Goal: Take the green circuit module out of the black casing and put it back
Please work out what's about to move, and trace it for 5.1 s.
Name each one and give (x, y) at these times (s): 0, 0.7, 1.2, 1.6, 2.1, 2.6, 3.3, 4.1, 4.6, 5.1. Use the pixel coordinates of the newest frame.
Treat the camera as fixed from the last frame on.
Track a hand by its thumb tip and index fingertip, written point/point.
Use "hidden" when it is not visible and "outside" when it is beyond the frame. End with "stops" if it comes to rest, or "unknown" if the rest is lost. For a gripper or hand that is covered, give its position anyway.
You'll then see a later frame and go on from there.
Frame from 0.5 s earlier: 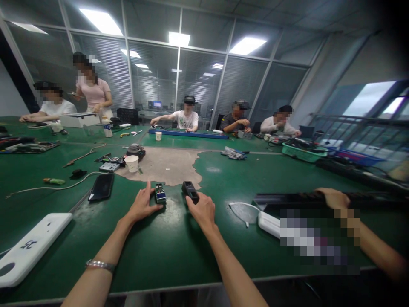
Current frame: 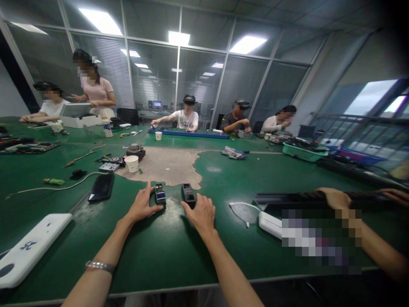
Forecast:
black plastic casing: (189, 194) (167, 187) (160, 189) (159, 191) (163, 183) (190, 192) (189, 194) (161, 188) (160, 186) (160, 192)
right hand: (185, 202)/(197, 196) (166, 191)/(171, 192) (156, 196)/(166, 195) (155, 199)/(166, 195) (162, 187)/(169, 187) (190, 196)/(195, 196) (186, 200)/(195, 198) (159, 194)/(166, 193) (158, 192)/(166, 192) (155, 201)/(167, 197)

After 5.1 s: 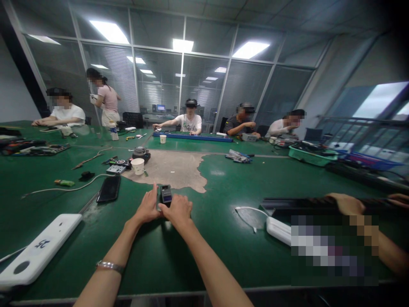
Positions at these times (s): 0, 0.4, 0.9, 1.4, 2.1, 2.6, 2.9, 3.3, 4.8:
black plastic casing: (166, 194) (167, 192) (192, 195) (192, 196) (169, 189) (166, 195) (167, 194) (191, 191) (166, 187)
right hand: (162, 204)/(173, 200) (164, 197)/(172, 197) (191, 202)/(197, 201) (190, 204)/(197, 202) (167, 195)/(174, 195) (162, 204)/(173, 200) (163, 202)/(172, 199) (189, 196)/(193, 196) (164, 196)/(171, 192)

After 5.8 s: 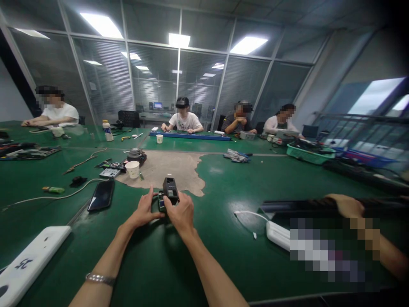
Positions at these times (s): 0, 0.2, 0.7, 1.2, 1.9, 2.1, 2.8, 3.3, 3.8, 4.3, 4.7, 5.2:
black plastic casing: (170, 190) (186, 194) (189, 200) (173, 194) (161, 197) (161, 197) (172, 188) (189, 200) (185, 197) (166, 196) (164, 200) (163, 199)
right hand: (168, 197)/(174, 196) (184, 200)/(190, 198) (184, 208)/(198, 198) (172, 199)/(175, 197) (158, 205)/(167, 200) (160, 207)/(168, 203) (172, 193)/(176, 192) (185, 208)/(195, 204) (184, 204)/(188, 202) (164, 202)/(171, 201) (161, 208)/(169, 205) (162, 205)/(169, 204)

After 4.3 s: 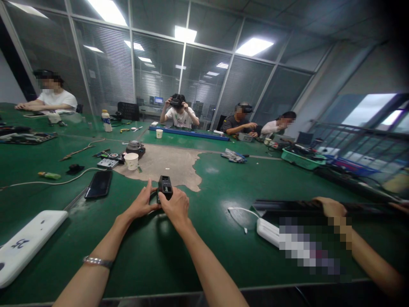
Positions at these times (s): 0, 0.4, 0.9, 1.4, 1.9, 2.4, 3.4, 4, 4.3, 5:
black plastic casing: (165, 188) (162, 192) (162, 191) (186, 191) (187, 194) (179, 193) (161, 192) (185, 188) (187, 195) (182, 188)
right hand: (163, 193)/(169, 193) (159, 200)/(167, 197) (160, 197)/(167, 196) (185, 197)/(190, 197) (183, 202)/(193, 198) unknown

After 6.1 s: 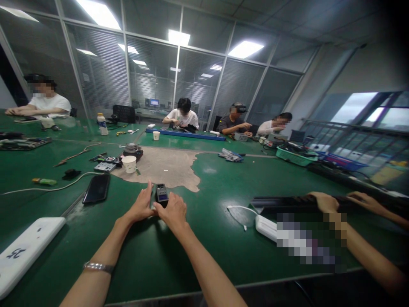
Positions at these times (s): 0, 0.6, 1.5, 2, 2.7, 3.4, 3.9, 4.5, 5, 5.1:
black plastic casing: (162, 194) (180, 188) (186, 195) (165, 190) (161, 196) (180, 186) (188, 194) (187, 195) (163, 189) (162, 190)
right hand: (157, 204)/(168, 198) (179, 191)/(182, 190) (184, 202)/(190, 199) (163, 195)/(169, 193) (157, 205)/(166, 200) (179, 192)/(182, 189) (185, 202)/(193, 195) (187, 200)/(192, 194) (162, 194)/(169, 189) (160, 195)/(167, 191)

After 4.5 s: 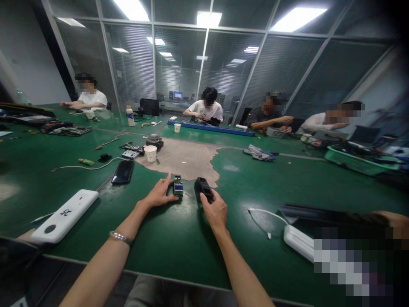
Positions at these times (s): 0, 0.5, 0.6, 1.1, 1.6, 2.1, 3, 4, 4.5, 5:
black plastic casing: (204, 189) (180, 180) (178, 180) (177, 184) (196, 178) (204, 189) (182, 180) (181, 179) (204, 188) (203, 188)
right hand: (203, 194)/(209, 189) (179, 184)/(185, 181) (176, 185)/(184, 182) (174, 192)/(185, 185) (193, 183)/(198, 181) (200, 196)/(212, 190) (181, 184)/(190, 176) (181, 185)/(192, 176) (200, 195)/(213, 186) (200, 193)/(208, 185)

